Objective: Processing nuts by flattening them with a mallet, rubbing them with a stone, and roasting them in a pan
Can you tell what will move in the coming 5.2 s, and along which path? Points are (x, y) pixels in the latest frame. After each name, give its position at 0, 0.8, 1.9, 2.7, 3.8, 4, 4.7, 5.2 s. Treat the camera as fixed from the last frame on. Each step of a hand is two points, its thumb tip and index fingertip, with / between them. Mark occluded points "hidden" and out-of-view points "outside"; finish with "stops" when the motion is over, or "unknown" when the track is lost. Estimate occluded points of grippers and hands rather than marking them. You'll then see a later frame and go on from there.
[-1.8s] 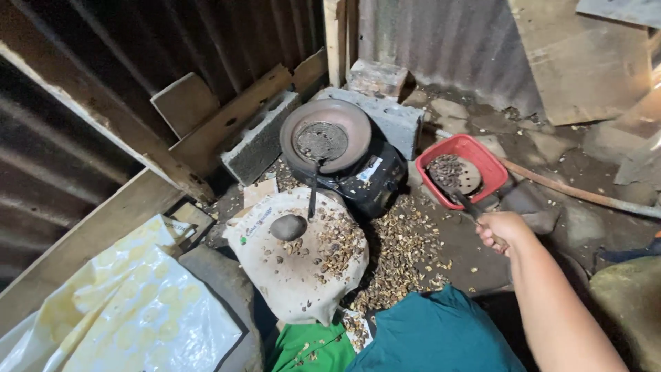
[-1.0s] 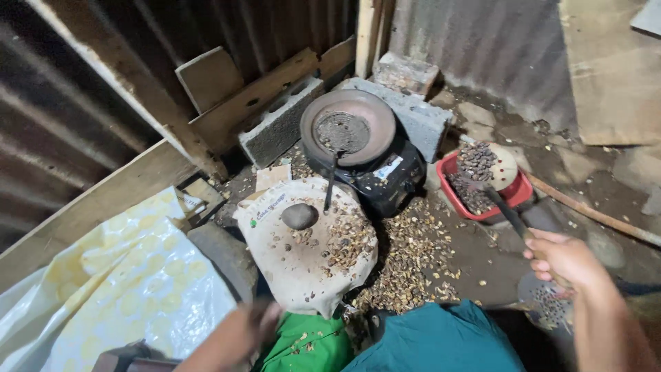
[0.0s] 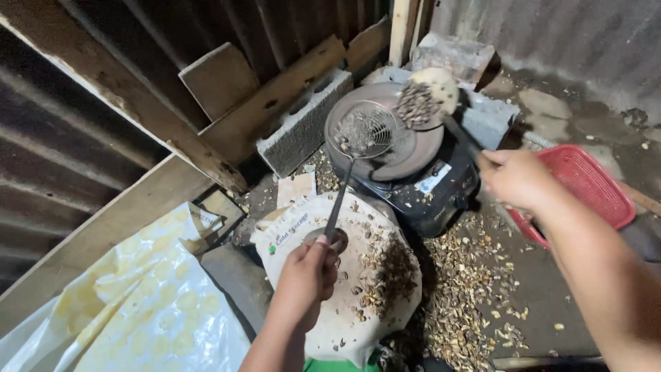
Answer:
perforated metal skimmer: (451, 125) (413, 132) (567, 200) (546, 197) stops
long-handled wire strainer: (350, 165) (349, 149) (370, 178) (398, 163) (393, 160) (388, 156) stops
smooth grey stone: (328, 240) (328, 240) (328, 240) (328, 240) (328, 240) (328, 240) (318, 265) (261, 266)
scoop of brown nuts: (416, 105) (361, 111) (373, 142) stops
left hand: (320, 238)/(331, 254) (308, 230)/(330, 231) (362, 236)/(378, 242) (327, 268)/(312, 243) (287, 270)/(267, 257) (282, 277)/(269, 266) (330, 287)/(304, 243) (272, 263)/(257, 252)
right hand: (482, 172)/(480, 157) (462, 198)/(452, 168) (559, 284)/(567, 260) (451, 215)/(443, 198) (461, 208)/(448, 193) (445, 202)/(439, 191) (318, 251)/(309, 240) (328, 305)/(325, 294)

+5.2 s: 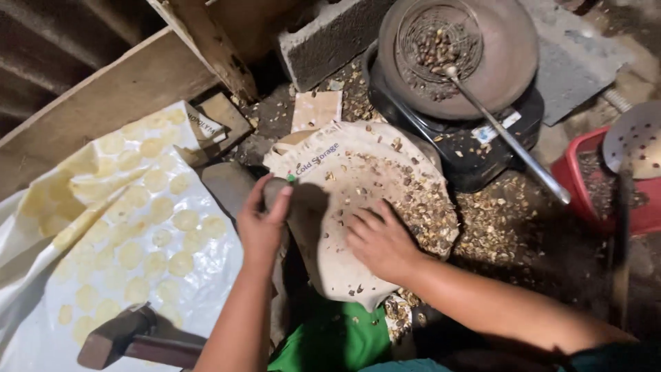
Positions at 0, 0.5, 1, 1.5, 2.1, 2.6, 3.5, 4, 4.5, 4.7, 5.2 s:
long-handled wire strainer: (459, 84) (459, 84) (459, 84) (466, 82) (457, 98) stops
smooth grey stone: (276, 193) (279, 201) (379, 248) (386, 264) (386, 264) (386, 264) (376, 263) (435, 210) (379, 215) (386, 203) (392, 213)
left hand: (293, 193)/(273, 176) (298, 201)/(279, 182) (397, 269)/(386, 223) (420, 266)/(409, 230) (400, 236)/(401, 223) (362, 221)/(371, 207) (344, 193)/(350, 192) (371, 220)/(369, 210) (359, 214)/(362, 202) (356, 215)/(354, 203) (370, 214)/(362, 211)
right hand: (349, 246)/(347, 234) (337, 246)/(329, 231) (482, 222)/(488, 226) (557, 149)/(548, 134) (471, 79)/(467, 75) (424, 53)/(437, 46) (381, 290)/(362, 262) (423, 222)/(431, 193) (379, 233)/(365, 210) (383, 214)/(379, 190) (388, 226)/(386, 198)

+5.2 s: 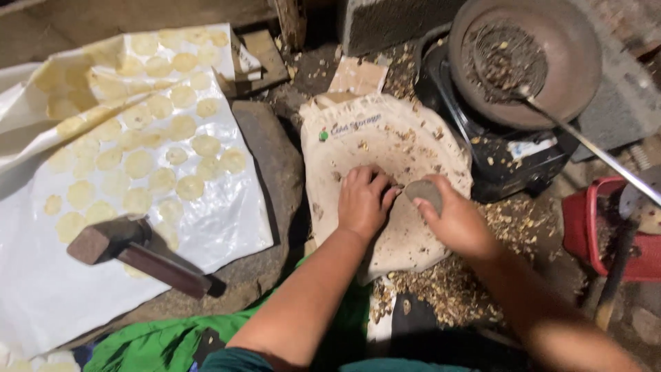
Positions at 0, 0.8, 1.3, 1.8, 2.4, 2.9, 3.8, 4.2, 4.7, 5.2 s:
smooth grey stone: (422, 195) (391, 220) (400, 201) (405, 196) (406, 177) (412, 173) (382, 175) (392, 165) (382, 161) (380, 171)
left hand: (397, 192)/(390, 186) (385, 195)/(388, 183) (381, 195)/(377, 186) (384, 190)/(381, 184) (375, 189)/(375, 172) (389, 192)/(385, 183) (368, 187)/(364, 166) (364, 180)/(363, 173) (368, 190)/(355, 170) (355, 182)/(353, 175)
right hand: (415, 206)/(419, 180) (389, 233)/(392, 208) (396, 213)/(398, 189) (402, 206)/(412, 184) (394, 188)/(403, 163) (412, 185)/(418, 161) (381, 188)/(381, 162) (382, 177)/(390, 154) (381, 177)/(387, 150) (373, 181)/(382, 161)

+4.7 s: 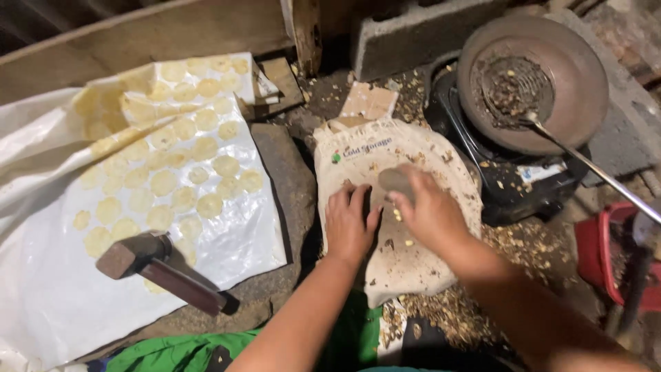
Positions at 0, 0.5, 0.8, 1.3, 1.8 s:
smooth grey stone: (396, 182) (393, 191) (403, 197) (392, 187) (369, 197)
left hand: (380, 209)/(368, 189) (368, 201)/(366, 194) (382, 200)/(375, 193) (364, 201)/(366, 191) (357, 201)/(356, 190)
right hand: (394, 197)/(400, 171) (386, 200)/(395, 181) (401, 207)/(406, 186) (385, 196)/(397, 178) (372, 210)/(368, 186)

